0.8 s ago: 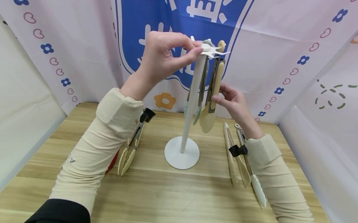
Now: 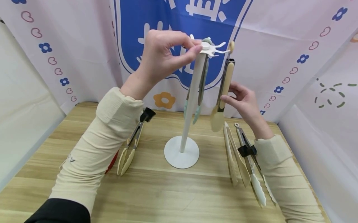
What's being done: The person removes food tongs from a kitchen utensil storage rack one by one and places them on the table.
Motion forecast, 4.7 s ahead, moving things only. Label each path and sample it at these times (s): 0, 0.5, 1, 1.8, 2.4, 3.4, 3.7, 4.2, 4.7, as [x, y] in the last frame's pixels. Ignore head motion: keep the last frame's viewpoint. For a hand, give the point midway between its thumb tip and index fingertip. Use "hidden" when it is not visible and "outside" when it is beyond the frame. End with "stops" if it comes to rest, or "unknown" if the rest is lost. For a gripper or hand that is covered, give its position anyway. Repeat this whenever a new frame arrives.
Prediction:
cream silicone and steel tongs: [224, 92] [235, 98] [245, 105] [260, 113] [267, 121] [268, 136] [267, 142] [265, 145] [262, 148]
right hand: [217, 91] [228, 97] [238, 101] [253, 107] [259, 115] [259, 130] [257, 135] [255, 140] [254, 143]

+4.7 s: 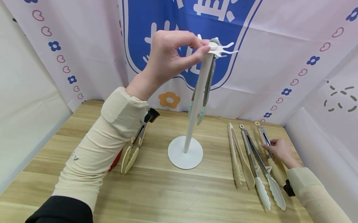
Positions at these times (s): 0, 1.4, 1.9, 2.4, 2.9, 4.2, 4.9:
right hand: [260, 145] [258, 150] [260, 145] [243, 123] [229, 112] [210, 94] [204, 94]

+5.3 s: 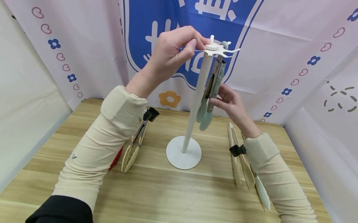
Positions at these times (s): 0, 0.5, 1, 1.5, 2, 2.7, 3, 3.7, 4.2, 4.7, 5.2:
mint green silicone and steel tongs: [213, 91] [216, 87] [223, 88] [232, 94] [243, 101] [255, 106] [261, 107] [275, 113] [284, 117] [290, 122] [293, 130]
right hand: [205, 93] [208, 88] [215, 89] [224, 95] [234, 99] [247, 104] [253, 104] [268, 107] [278, 111] [284, 116] [287, 124]

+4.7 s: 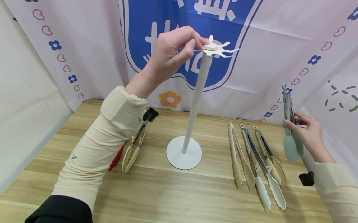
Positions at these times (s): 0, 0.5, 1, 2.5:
mint green silicone and steel tongs: [290, 122] [293, 129] [292, 136] hidden
right hand: [285, 116] [287, 123] [284, 130] unknown

